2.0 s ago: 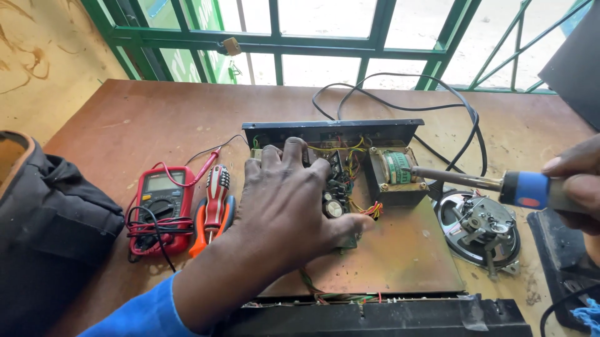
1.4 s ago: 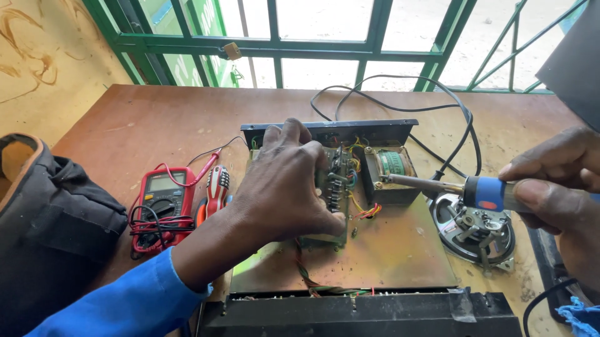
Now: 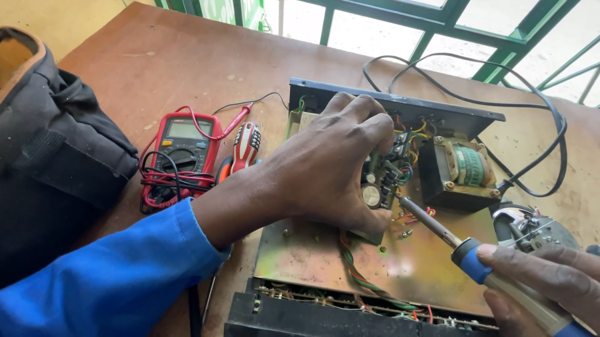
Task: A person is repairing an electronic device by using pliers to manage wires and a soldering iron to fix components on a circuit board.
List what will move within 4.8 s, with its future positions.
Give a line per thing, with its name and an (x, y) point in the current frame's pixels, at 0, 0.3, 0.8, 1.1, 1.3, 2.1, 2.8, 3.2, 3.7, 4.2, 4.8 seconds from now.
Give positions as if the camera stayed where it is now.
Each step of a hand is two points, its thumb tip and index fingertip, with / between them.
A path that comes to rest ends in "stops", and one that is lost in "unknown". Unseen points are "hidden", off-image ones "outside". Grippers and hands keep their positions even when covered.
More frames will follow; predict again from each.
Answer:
blue and grey soldering iron: (471, 258) (469, 258) (463, 263) (463, 264) (461, 263) (483, 245) (467, 264) (467, 265) (468, 246) (473, 264) (469, 259)
left hand: (386, 231)/(381, 158) (384, 227)/(383, 164) (391, 226)/(384, 164) (392, 224)/(385, 164) (390, 225)/(383, 165) (388, 231)/(383, 164) (381, 230)/(384, 168) stops
right hand: (493, 298)/(488, 241) (490, 300)/(484, 243) (475, 299)/(471, 251) (473, 297)/(471, 254) (472, 298)/(467, 251) (504, 291)/(484, 248) (476, 306)/(455, 259) (474, 303)/(455, 262) (470, 277)/(448, 245) (483, 304)/(461, 264) (481, 296)/(456, 260)

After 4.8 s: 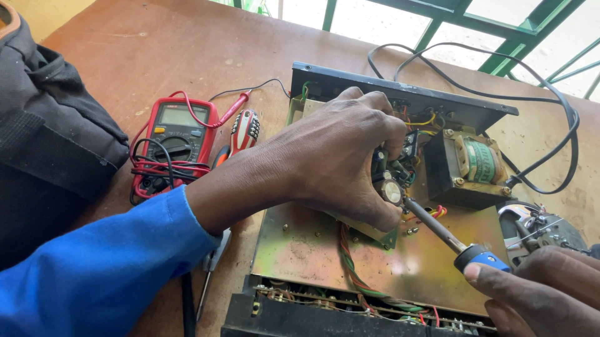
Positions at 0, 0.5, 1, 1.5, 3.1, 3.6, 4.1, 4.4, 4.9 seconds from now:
blue and grey soldering iron: (476, 259) (482, 263) (476, 259) (481, 259) hidden hidden (481, 258) (478, 256) (495, 263)
green circuit board with capacitors: (384, 173) (385, 173) (385, 173) (386, 172) (380, 157) stops
left hand: (394, 230)/(394, 165) (396, 230)/(393, 164) (395, 231)/(393, 167) (393, 230)/(392, 165) (389, 209)/(397, 154) (389, 208)/(395, 155) (389, 206)/(395, 156) (387, 206)/(395, 156) (393, 209)/(397, 158)
right hand: (487, 296)/(464, 259) (500, 304)/(475, 262) (492, 297)/(467, 259) (499, 301)/(476, 258) unknown

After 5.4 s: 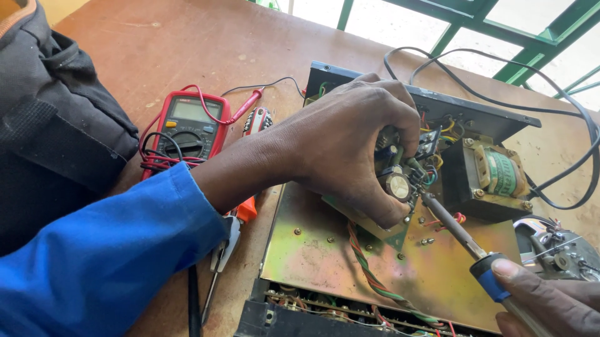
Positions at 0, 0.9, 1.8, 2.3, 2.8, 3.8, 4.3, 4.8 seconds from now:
blue and grey soldering iron: (488, 273) (481, 266) (505, 258) (534, 261) (530, 264) (522, 264) (517, 265) (512, 267)
left hand: (399, 215)/(407, 164) (390, 219)/(397, 169) (391, 223)/(405, 159) (395, 209)/(405, 150) (389, 210)/(408, 150) (392, 218)/(405, 156) stops
right hand: (506, 315)/(503, 273) (509, 318)/(493, 262) (499, 299)/(503, 275) (570, 291)/(565, 247) (552, 304)/(549, 250) (545, 301)/(539, 254) unknown

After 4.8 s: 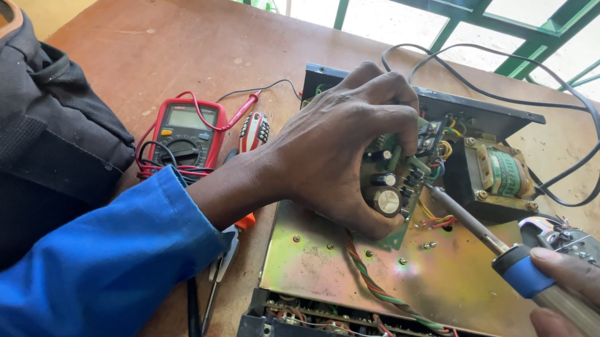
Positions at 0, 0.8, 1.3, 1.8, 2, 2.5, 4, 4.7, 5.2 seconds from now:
blue and grey soldering iron: (518, 268) (497, 272) (488, 268) (486, 266) (488, 266) (527, 266) (514, 107) (514, 245) (508, 241)
green circuit board with capacitors: (386, 171) (386, 175) (391, 174) (385, 160) (384, 158) (387, 163) (386, 152) (393, 153) (393, 154)
left hand: (398, 228)/(401, 160) (393, 231)/(400, 164) (394, 241)/(400, 162) (391, 218)/(400, 154) (391, 215)/(403, 152) (393, 221)/(404, 155) (417, 218)/(392, 138) (416, 208)/(395, 138) (414, 210)/(396, 137)
right hand: (542, 273)/(537, 255) (508, 280)/(516, 278) (515, 336)/(500, 258) (507, 316)/(506, 250) (505, 317)/(502, 254) (559, 305)/(571, 227) (436, 178)/(460, 151) (540, 290)/(539, 234) (535, 278)/(535, 232)

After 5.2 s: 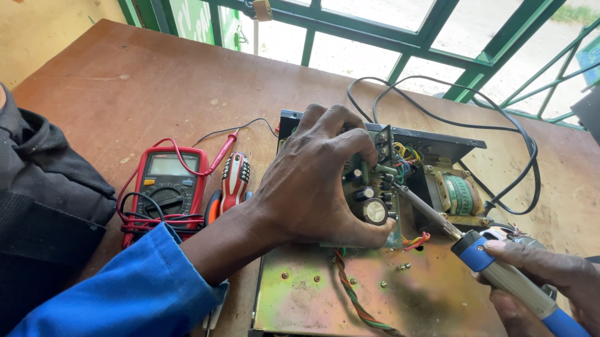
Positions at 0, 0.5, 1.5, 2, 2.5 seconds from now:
blue and grey soldering iron: (473, 251) (474, 249) (459, 247) (488, 245) (561, 200)
green circuit board with capacitors: (367, 186) (366, 189) (362, 181) (384, 217) (395, 215)
left hand: (390, 235)/(368, 171) (390, 233)/(368, 172) (376, 236)/(368, 168) (423, 292)/(383, 182) (428, 246)/(409, 168)
right hand: (498, 282)/(493, 241) (503, 283)/(493, 239) (491, 301)/(478, 233) (518, 292)/(497, 249) (567, 249)/(547, 212)

